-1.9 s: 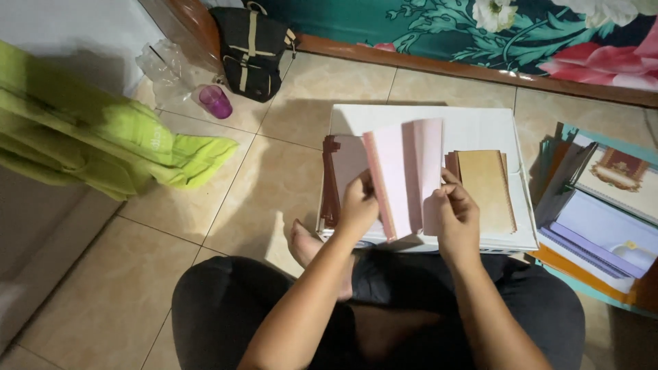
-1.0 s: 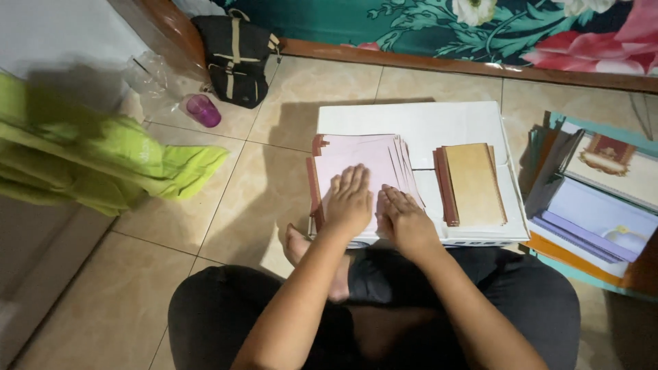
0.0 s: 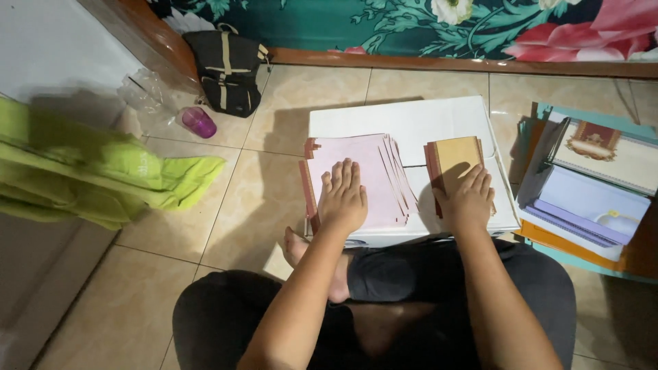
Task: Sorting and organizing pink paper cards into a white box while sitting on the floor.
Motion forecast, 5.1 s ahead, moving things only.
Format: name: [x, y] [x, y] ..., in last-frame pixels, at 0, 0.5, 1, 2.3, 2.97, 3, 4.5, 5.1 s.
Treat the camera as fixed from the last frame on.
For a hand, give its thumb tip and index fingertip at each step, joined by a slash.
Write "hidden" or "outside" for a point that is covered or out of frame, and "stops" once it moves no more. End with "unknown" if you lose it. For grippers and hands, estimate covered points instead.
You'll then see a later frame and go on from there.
pink and gold folding card: [460, 173] [460, 173] [471, 172] [373, 161] [356, 186] [357, 186] hidden hidden
pink and gold folding card: hidden hidden hidden [460, 180] [460, 180] [460, 180] [364, 182] [355, 189]
left hand: [361, 186]/[354, 167] [362, 187]/[356, 167] [362, 188]/[356, 168] [350, 190]/[316, 171] [357, 180]/[353, 158] [357, 179]/[354, 158] [339, 190]/[306, 163] [370, 190]/[365, 169]
right hand: [431, 191]/[478, 168] [438, 192]/[481, 162] [466, 189]/[472, 182] [403, 192]/[420, 165] [418, 191]/[412, 183] [421, 192]/[427, 176] [401, 188]/[411, 172] [395, 207]/[384, 193]

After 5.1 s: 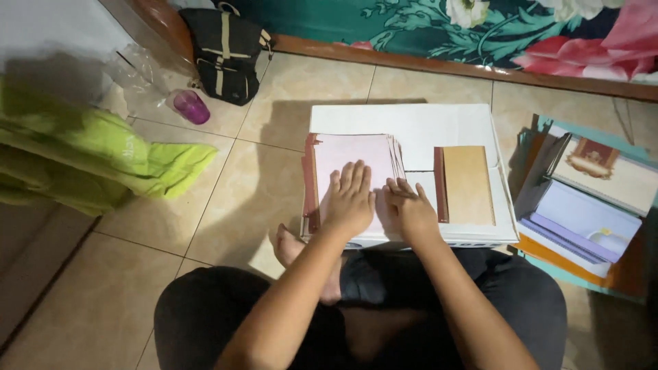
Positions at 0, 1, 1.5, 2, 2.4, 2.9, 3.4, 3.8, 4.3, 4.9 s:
pink and gold folding card: [466, 185] [469, 182] [429, 158] [357, 186] hidden hidden hidden hidden hidden hidden
stack of unfolded pink cards: [357, 185] [357, 185] [357, 185] [357, 185] [345, 188] [371, 173] [376, 178] [368, 193] [354, 198] [348, 195]
left hand: [370, 187]/[365, 165] [370, 190]/[365, 167] [366, 170]/[352, 154] [336, 188]/[302, 173] [318, 185]/[303, 180] [334, 177]/[314, 154] [353, 180]/[320, 148] [337, 179]/[318, 167] [321, 188]/[307, 186] [316, 183]/[305, 172]
right hand: [394, 205]/[384, 191] [485, 186]/[500, 167] [462, 179]/[475, 157] [384, 190]/[403, 174] [371, 204]/[383, 191] [390, 195]/[400, 185] [396, 193]/[416, 169] [382, 193]/[398, 181] [374, 201]/[394, 190] [375, 199]/[385, 194]

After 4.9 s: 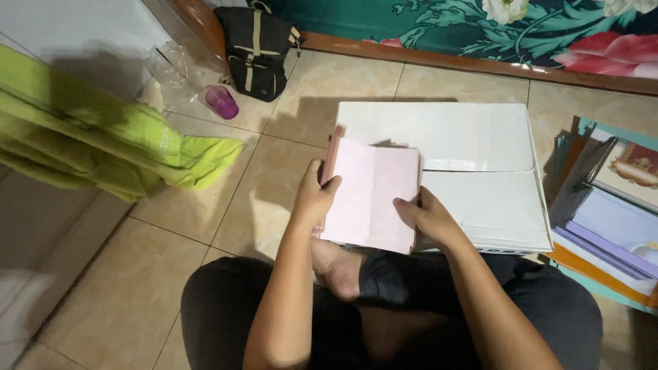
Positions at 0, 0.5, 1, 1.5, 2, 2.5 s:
stack of unfolded pink cards: [370, 194] [403, 189] [419, 184] [420, 172] [418, 179] [427, 168]
left hand: [339, 180]/[328, 168] [357, 186]/[342, 154] [396, 184]/[358, 135] [378, 175]/[364, 141] [376, 180]/[364, 154] [391, 180]/[380, 163]
right hand: [398, 200]/[409, 195] [431, 190]/[466, 164] [441, 190]/[491, 155] [452, 188]/[459, 153] [452, 193]/[470, 168] [451, 181]/[466, 158]

